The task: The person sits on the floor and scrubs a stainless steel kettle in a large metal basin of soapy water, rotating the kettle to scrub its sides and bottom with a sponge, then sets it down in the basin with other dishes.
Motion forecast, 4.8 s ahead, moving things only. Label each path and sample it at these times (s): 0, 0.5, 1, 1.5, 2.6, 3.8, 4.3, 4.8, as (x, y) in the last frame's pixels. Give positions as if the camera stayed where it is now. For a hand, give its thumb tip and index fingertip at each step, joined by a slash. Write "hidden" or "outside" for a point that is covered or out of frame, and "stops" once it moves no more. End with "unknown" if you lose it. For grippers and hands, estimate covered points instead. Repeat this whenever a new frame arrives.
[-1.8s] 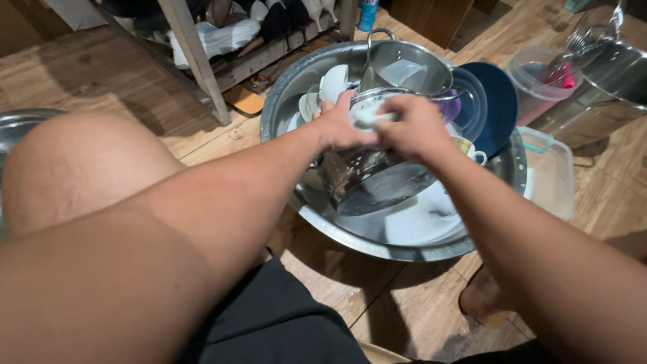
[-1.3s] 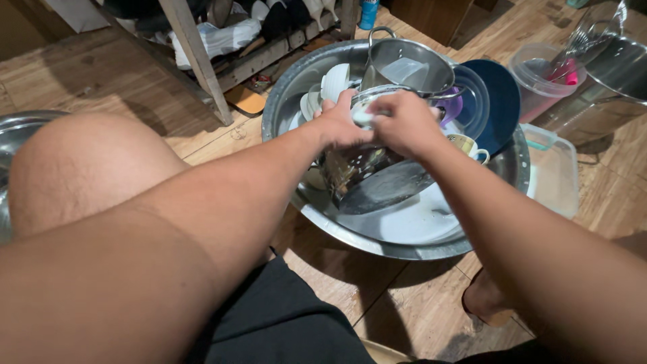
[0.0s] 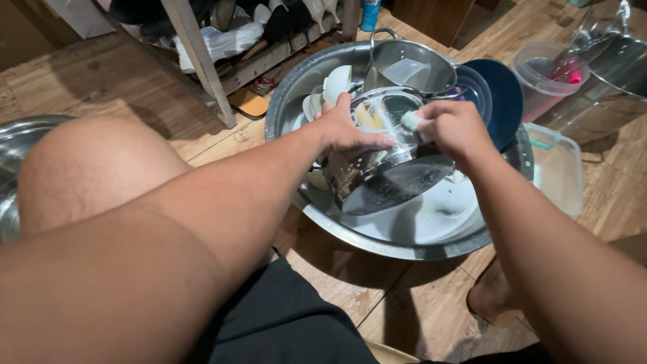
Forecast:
pale green sponge: (412, 121) (375, 124) (389, 103) (408, 123) (380, 118) (390, 147) (388, 144) (372, 143)
left hand: (386, 147)/(344, 97) (385, 149)/(344, 98) (378, 158)/(349, 109) (384, 123)/(374, 120) (371, 113)/(359, 128) (372, 115)/(358, 132) stops
right hand: (416, 124)/(411, 117) (387, 130)/(388, 124) (394, 114)/(396, 107) (416, 132)/(412, 124) (392, 122)/(393, 117) (397, 149)/(403, 146) (398, 146)/(401, 143) (386, 147)/(391, 142)

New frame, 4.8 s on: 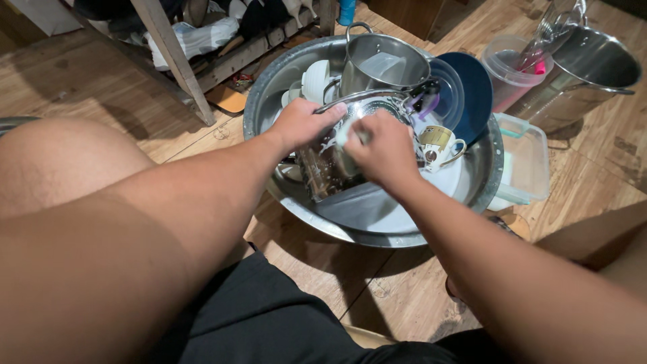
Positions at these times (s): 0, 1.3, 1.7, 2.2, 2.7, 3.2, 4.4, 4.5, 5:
pale green sponge: (347, 134) (394, 215) (386, 221) (363, 102) (369, 94) (399, 106) (391, 95) (389, 96) (421, 204)
left hand: (346, 110)/(334, 127) (365, 102)/(343, 99) (355, 97)/(334, 95) (343, 87)/(337, 91) (335, 91)/(332, 96) (338, 91)/(332, 96) (344, 89)/(333, 100) stops
right hand: (360, 138)/(365, 133) (399, 210)/(400, 209) (390, 218)/(388, 216) (365, 103)/(370, 91) (362, 95)/(370, 83) (390, 108)/(396, 102) (392, 95)/(395, 90) (392, 102)/(393, 98) (428, 200)/(427, 198)

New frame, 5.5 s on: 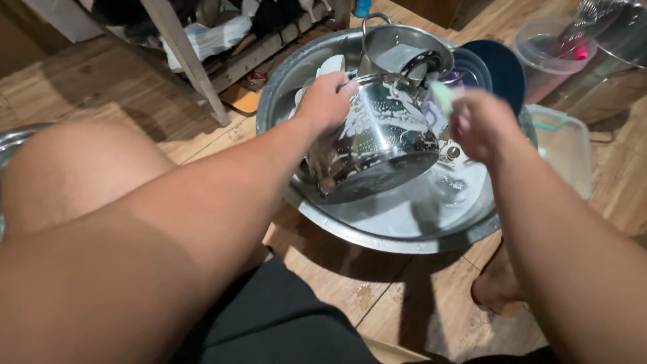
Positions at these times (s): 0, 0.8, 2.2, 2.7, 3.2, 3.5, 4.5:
pale green sponge: (443, 97) (382, 85) (390, 144) (428, 200) (427, 201) (442, 100) (414, 91)
right hand: (456, 104)/(455, 99) (379, 94)/(384, 80) (406, 149)/(408, 141) (426, 196)/(435, 193) (431, 190)/(438, 195) (449, 113)/(449, 102) (413, 92)/(419, 87)

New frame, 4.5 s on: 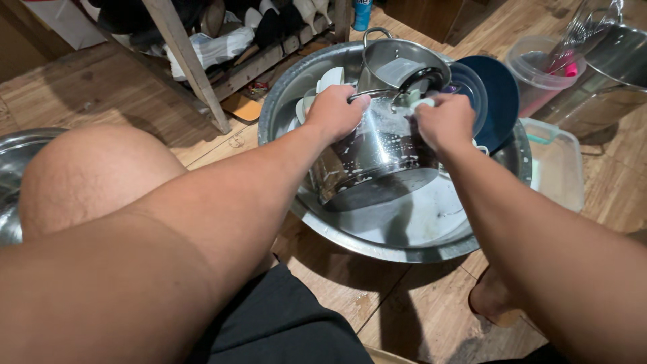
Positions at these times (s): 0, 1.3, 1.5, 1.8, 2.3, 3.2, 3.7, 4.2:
pale green sponge: (420, 103) (417, 129) (421, 114) (424, 109) (464, 172) (457, 153) (377, 90) (368, 84)
left hand: (369, 98)/(359, 103) (371, 96)/(360, 100) (372, 96)/(362, 101) (372, 95)/(362, 102) (372, 93)/(363, 98) (369, 95)/(359, 104) (366, 101)/(362, 86) (380, 139)/(351, 81)
right hand: (418, 104)/(424, 99) (418, 129)/(416, 126) (420, 121)/(418, 117) (417, 113)/(420, 107) (459, 169)/(457, 173) (468, 150)/(470, 147) (385, 97)/(390, 82) (374, 92)/(377, 77)

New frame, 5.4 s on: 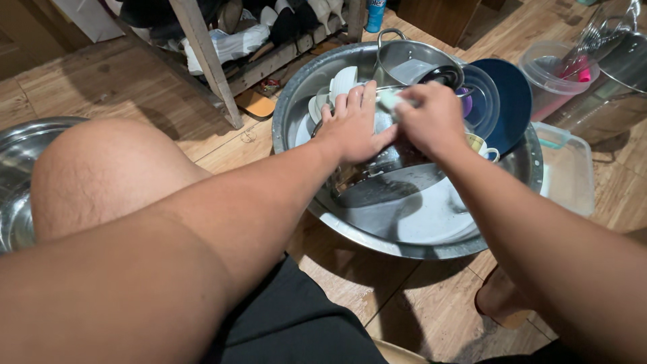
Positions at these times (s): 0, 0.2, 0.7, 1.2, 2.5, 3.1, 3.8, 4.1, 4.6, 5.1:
pale green sponge: (390, 101) (392, 104) (463, 167) hidden (395, 111) (403, 123) (420, 120) (420, 105) (408, 101) (446, 106)
left hand: (395, 134)/(369, 85) (400, 135)/(375, 82) (406, 134)/(377, 84) (405, 133)/(378, 85) (380, 95)/(373, 97) (377, 100)/(369, 106) (397, 97)/(387, 106) (391, 96)/(382, 104) (375, 101)/(374, 109) (372, 99)/(371, 109)
right hand: (396, 102)/(400, 92) (401, 110)/(404, 99) (465, 173)/(462, 171) (405, 225)/(409, 223) (404, 116)/(408, 106) (410, 125)/(412, 119) (415, 125)/(420, 119) (419, 111)/(424, 103) (404, 104)/(415, 94) (444, 104)/(446, 103)

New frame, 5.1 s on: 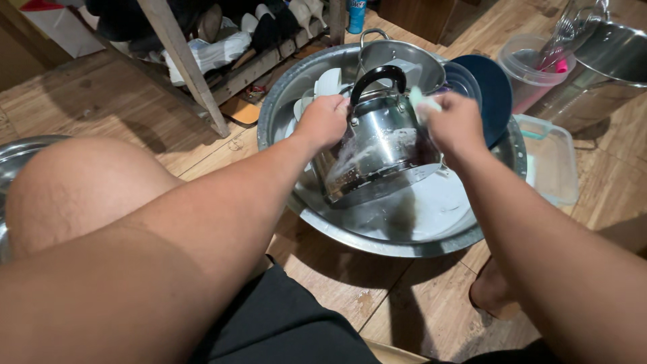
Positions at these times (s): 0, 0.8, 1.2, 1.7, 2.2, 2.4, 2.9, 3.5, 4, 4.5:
pale green sponge: (423, 103) (401, 70) (370, 76) (387, 67) (411, 67) (453, 132) (436, 203) (443, 71) (366, 63) (391, 55)
right hand: (420, 101)/(422, 100) (398, 76)/(402, 71) (380, 85)/(376, 77) (397, 63)/(391, 57) (408, 74)/(413, 85) (454, 132)/(457, 136) (441, 209)/(443, 206) (456, 74)/(454, 70) (366, 62)/(371, 58) (390, 60)/(393, 56)

